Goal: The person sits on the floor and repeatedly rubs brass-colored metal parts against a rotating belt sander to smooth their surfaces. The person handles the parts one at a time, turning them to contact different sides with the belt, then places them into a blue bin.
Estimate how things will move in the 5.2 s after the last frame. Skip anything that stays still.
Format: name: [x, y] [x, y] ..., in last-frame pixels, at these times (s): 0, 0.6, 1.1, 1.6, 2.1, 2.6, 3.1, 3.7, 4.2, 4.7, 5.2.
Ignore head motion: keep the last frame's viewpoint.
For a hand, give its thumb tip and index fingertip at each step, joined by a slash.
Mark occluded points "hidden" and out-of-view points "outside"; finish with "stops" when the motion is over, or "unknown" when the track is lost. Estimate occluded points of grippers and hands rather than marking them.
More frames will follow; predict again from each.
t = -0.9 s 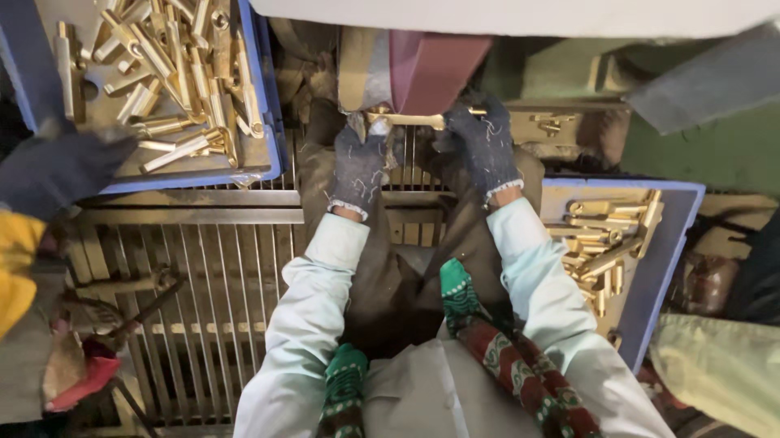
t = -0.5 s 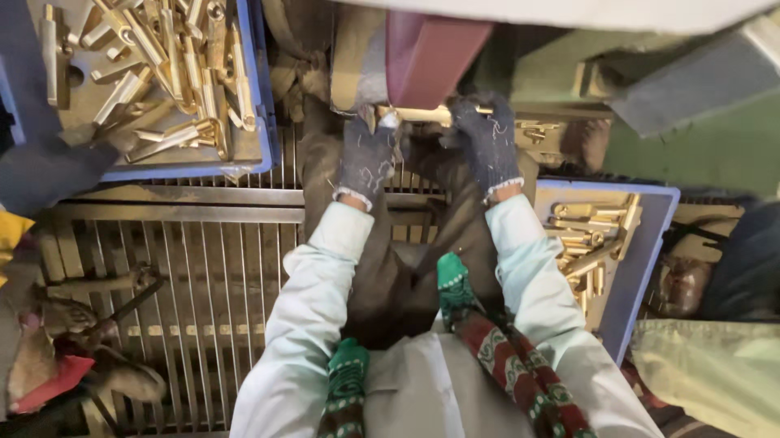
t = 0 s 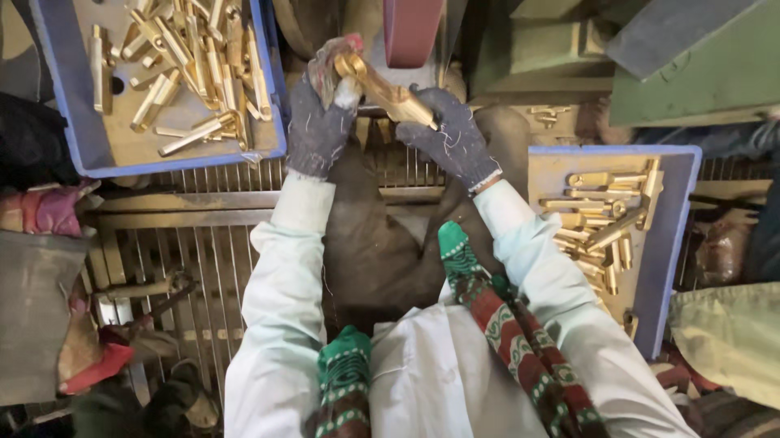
brass handle piece: [388, 94] [387, 85] [393, 89] [435, 116] [426, 113] [431, 111] [478, 141] [452, 114] [443, 110] [444, 116] [451, 167]
left hand: [357, 81]/[348, 43] [360, 65]/[328, 63] [358, 77]/[349, 51] [395, 135]/[392, 108] [392, 114]/[383, 120] [398, 114]/[397, 112] [435, 162]/[437, 121] [420, 116]/[415, 120] [409, 107]/[402, 111] [410, 111]/[405, 111] [406, 173]/[407, 140]
right hand: [401, 134]/[411, 101] [397, 106]/[399, 107] [407, 128]/[419, 94] [461, 128]/[477, 96] [454, 104]/[463, 85] [460, 103]/[473, 81] [502, 158]/[521, 128] [484, 112]/[495, 98] [471, 101]/[482, 87] [462, 102]/[474, 86] [465, 194]/[488, 166]

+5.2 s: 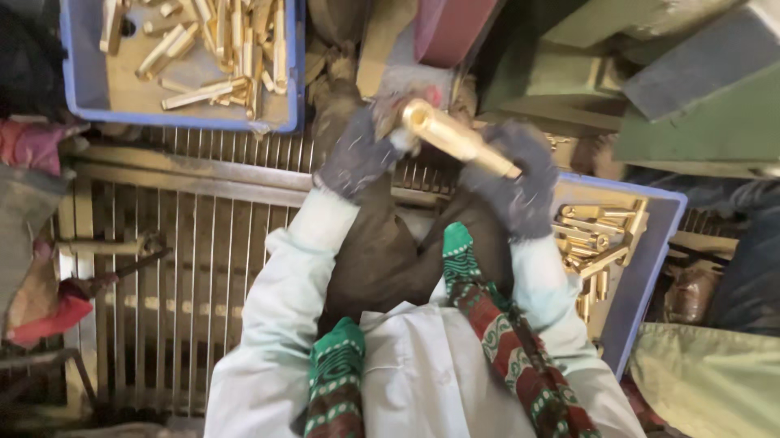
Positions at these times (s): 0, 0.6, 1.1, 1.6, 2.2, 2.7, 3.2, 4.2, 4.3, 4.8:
brass handle piece: [458, 139] [426, 123] [430, 139] [431, 129] [436, 154] [434, 140] [411, 156] [193, 59] stops
brass handle piece: [569, 251] [569, 251] [569, 251] [569, 251] [569, 251] [569, 251] [569, 251] [575, 232] [536, 214] [455, 112]
left hand: [412, 138]/[417, 106] [430, 101]/[427, 85] [423, 96]/[419, 92] [420, 105]/[420, 102] [441, 132]/[450, 110] [429, 100]/[439, 100] [389, 115]/[394, 114] [395, 129]/[425, 122] [451, 162]/[464, 131] [414, 124]/[416, 93]
right hand: [467, 168]/[495, 140] [415, 169]/[421, 130] [412, 150]/[412, 137] [431, 141]/[419, 133] [416, 192]/[431, 151] [410, 152]/[416, 135] [410, 187]/[410, 160] [561, 258]/[557, 250] [534, 246]/[536, 223] [485, 121]/[487, 98]

